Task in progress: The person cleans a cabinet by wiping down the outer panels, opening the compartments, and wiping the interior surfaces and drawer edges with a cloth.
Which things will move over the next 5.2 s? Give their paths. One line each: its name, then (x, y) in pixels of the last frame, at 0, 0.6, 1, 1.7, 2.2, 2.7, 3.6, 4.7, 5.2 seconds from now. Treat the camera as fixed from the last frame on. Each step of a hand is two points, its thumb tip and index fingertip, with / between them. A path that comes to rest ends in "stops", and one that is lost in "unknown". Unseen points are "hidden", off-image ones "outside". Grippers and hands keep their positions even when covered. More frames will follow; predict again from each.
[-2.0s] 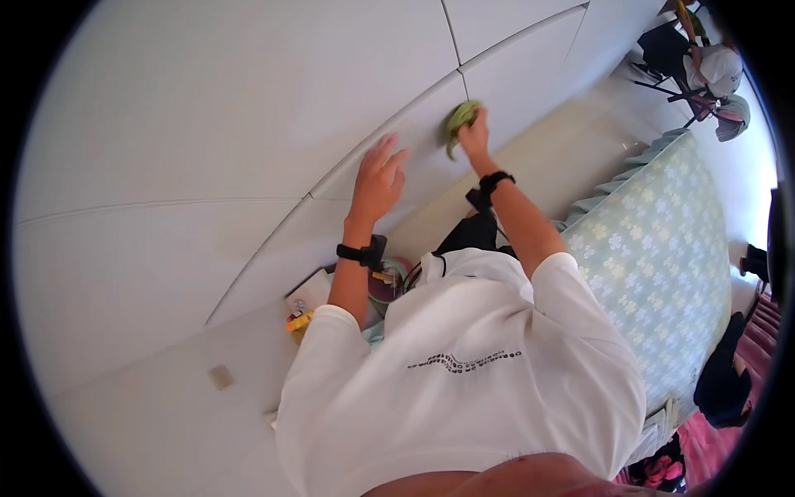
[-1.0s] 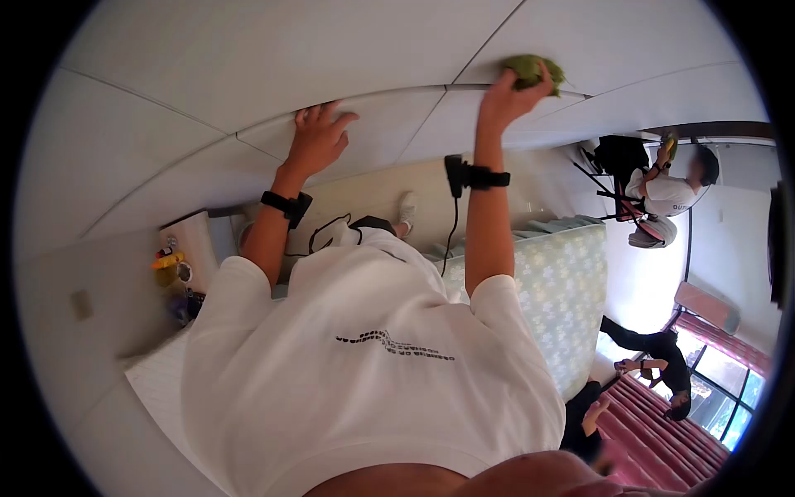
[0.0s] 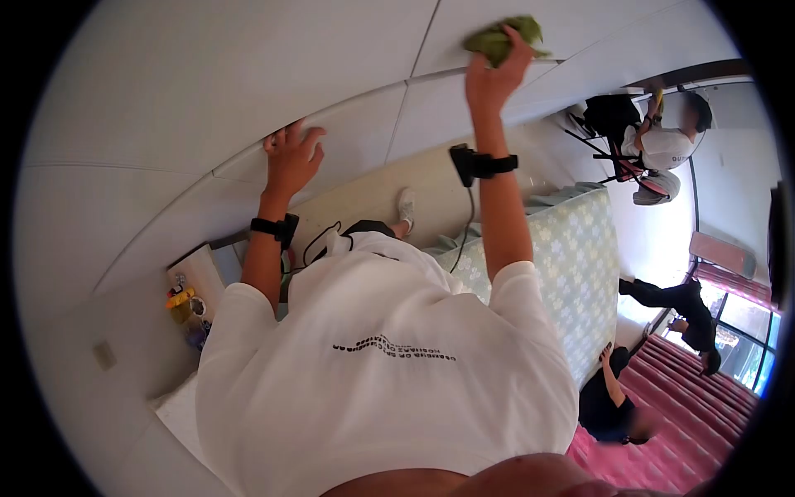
green cleaning cloth: (503, 40) (429, 102) (448, 83) (541, 68) (536, 80) (472, 85) (526, 164) (548, 129) (542, 164)
white cabinet door: (460, 107) (460, 107) (460, 107) (460, 107) (460, 107) (484, 99) (508, 134) (520, 135) (515, 140)
left hand: (317, 146)/(322, 133) (317, 146)/(320, 134) (320, 143)/(325, 133) (444, 96)/(460, 88) (442, 96)/(455, 92) (433, 104)/(451, 101) (501, 195)/(536, 136) (554, 143)/(539, 116) (542, 159)/(534, 162)
right hand: (481, 54)/(503, 30) (421, 119)/(422, 99) (428, 100)/(446, 74) (534, 80)/(535, 64) (531, 77)/(536, 63) (460, 96)/(459, 82) (529, 173)/(547, 163) (531, 187)/(540, 193) (539, 188)/(558, 183)

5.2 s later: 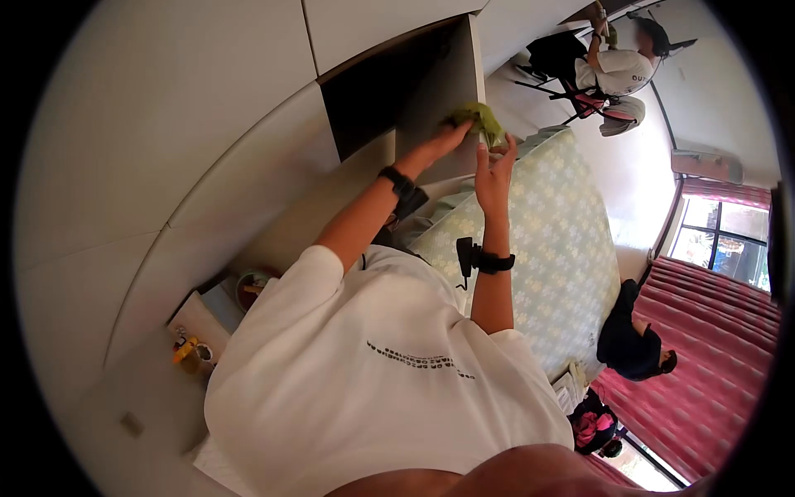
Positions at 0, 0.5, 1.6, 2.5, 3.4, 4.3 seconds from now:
green cleaning cloth: (478, 122) (467, 32) (483, 103) (505, 93) (491, 132) (520, 166)
white cabinet door: (445, 106) (457, 120) (459, 85) (470, 89) (467, 107) (476, 113)
left hand: (474, 117)/(471, 121) (489, 43)/(455, 33) (485, 114)/(479, 99) (497, 99)/(503, 88) (507, 94)/(500, 93) (532, 104)/(515, 98)
right hand: (477, 147)/(499, 136) (471, 146)/(482, 132) (494, 147)/(498, 131) (500, 142)/(534, 108) (487, 151)/(505, 130) (515, 176)/(536, 167)

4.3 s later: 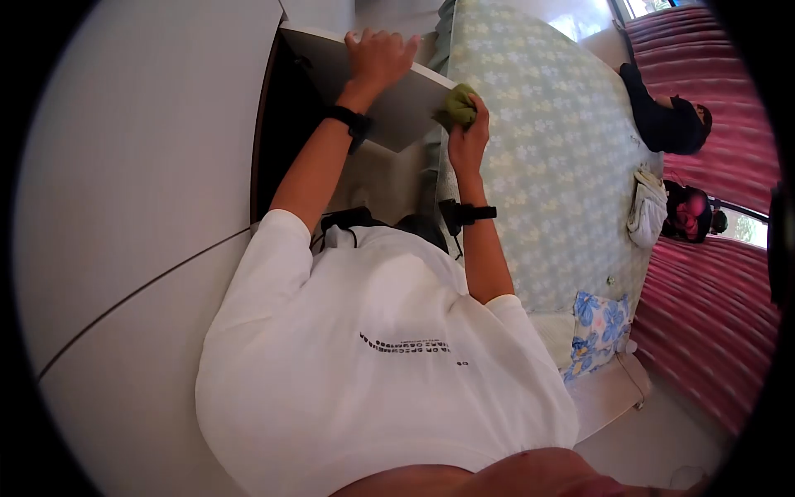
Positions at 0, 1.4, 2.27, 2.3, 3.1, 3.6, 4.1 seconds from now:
green cleaning cloth: (458, 107) (403, 78) (343, 101) (349, 105) (416, 114) (446, 110) (448, 79)
white cabinet door: (379, 97) (354, 61) (373, 78) (375, 82) (414, 108) (417, 90) (454, 100)
left hand: (414, 40)/(395, 47) (409, 78)/(392, 72) (349, 97)/(334, 107) (356, 99)/(342, 110) (426, 102)/(404, 108) (451, 109)/(430, 104) (458, 89)/(442, 72)
right hand: (463, 118)/(473, 96) (423, 55)/(407, 34) (487, 53)/(458, 53) (484, 50)/(455, 52) (437, 60)/(431, 46) (448, 113)/(437, 90) (454, 86)/(444, 70)

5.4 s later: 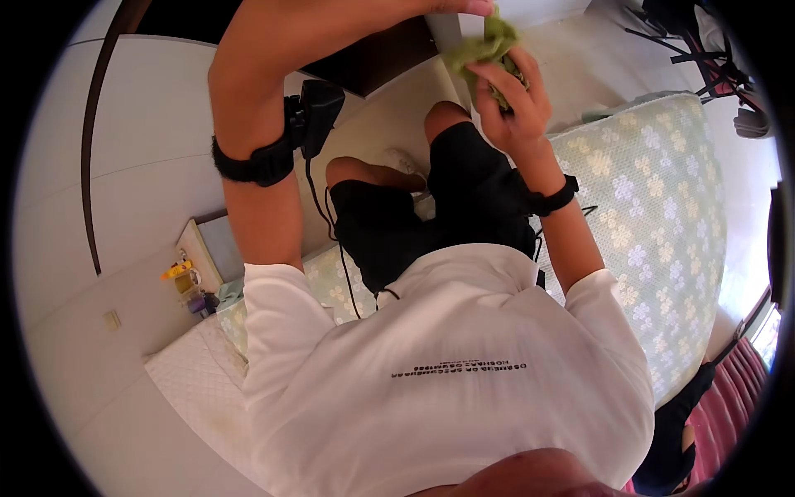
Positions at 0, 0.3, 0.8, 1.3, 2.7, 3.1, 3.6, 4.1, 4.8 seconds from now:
green cleaning cloth: (487, 52) (486, 99) (456, 53) (440, 9) (482, 82) (426, 102) outside (445, 12) (439, 28)
white cabinet door: (457, 43) (479, 41) outside outside outside outside outside (361, 6) (429, 35)
right hand: (485, 81)/(478, 71) (498, 95)/(493, 94) (467, 41)/(446, 38) (449, 20)/outside (465, 80)/(514, 3) (433, 87)/(464, 12) unknown

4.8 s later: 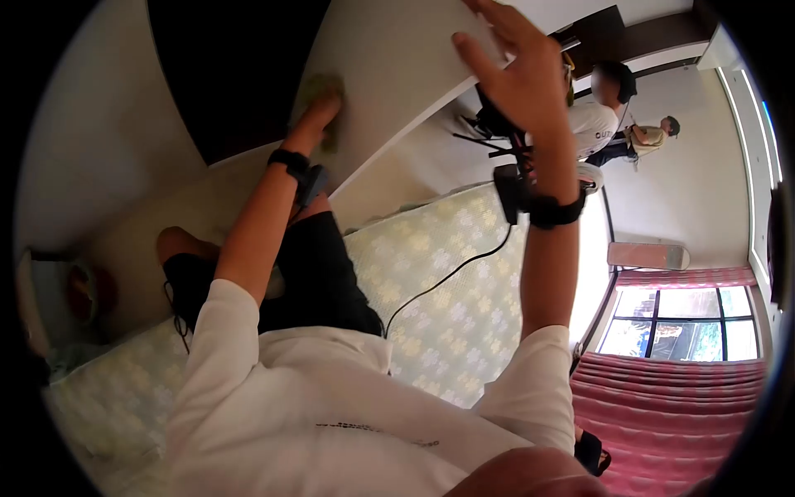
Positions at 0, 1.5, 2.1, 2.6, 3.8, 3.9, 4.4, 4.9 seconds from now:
green cleaning cloth: (322, 99) (299, 79) (298, 91) (297, 101) (298, 100) (296, 113) (301, 131) (328, 154)
white cabinet door: (391, 81) (347, 36) (345, 16) (329, 35) (353, 82) (354, 83) (353, 88) (331, 92)
left hand: (338, 71)/(336, 73) (308, 82)/(302, 76) (312, 42)/(312, 36) (301, 103)/(304, 108) (302, 102)/(309, 104) (299, 120)/(305, 122) (308, 133)/(306, 133) (340, 160)/(338, 161)
right hand: (467, 32)/outside (416, 62)/(429, 51) (423, 58)/(428, 33) (434, 53)/(424, 24) (459, 62)/(441, 43) (459, 61)/(441, 44) (508, 71)/(478, 51) (453, 47)/(468, 34)

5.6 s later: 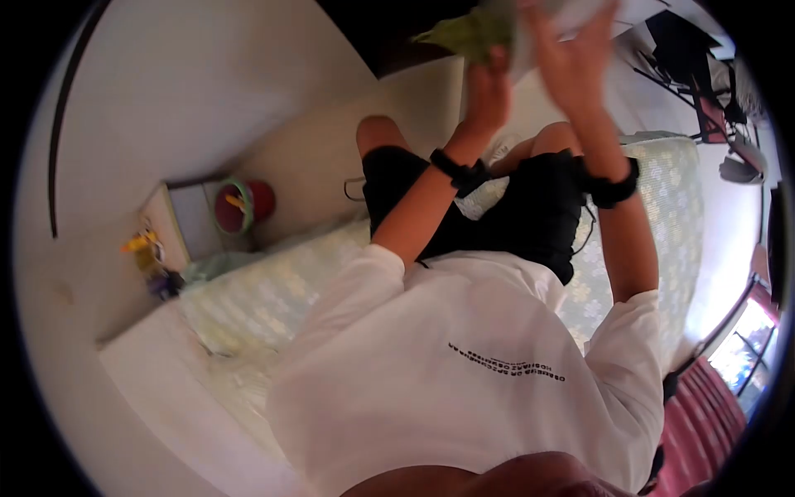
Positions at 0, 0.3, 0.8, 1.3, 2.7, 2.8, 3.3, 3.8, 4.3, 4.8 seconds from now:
green cleaning cloth: (470, 34) (383, 24) (336, 23) hidden outside outside outside hidden hidden hidden
white cabinet door: (522, 37) outside outside outside outside outside outside outside outside outside
left hand: (505, 53)/(514, 47) (371, 27)/(389, 12) (384, 36)/(364, 1) outside outside outside outside outside outside outside
right hand: (532, 8)/outside (429, 38)/outside (387, 37)/(381, 14) unknown

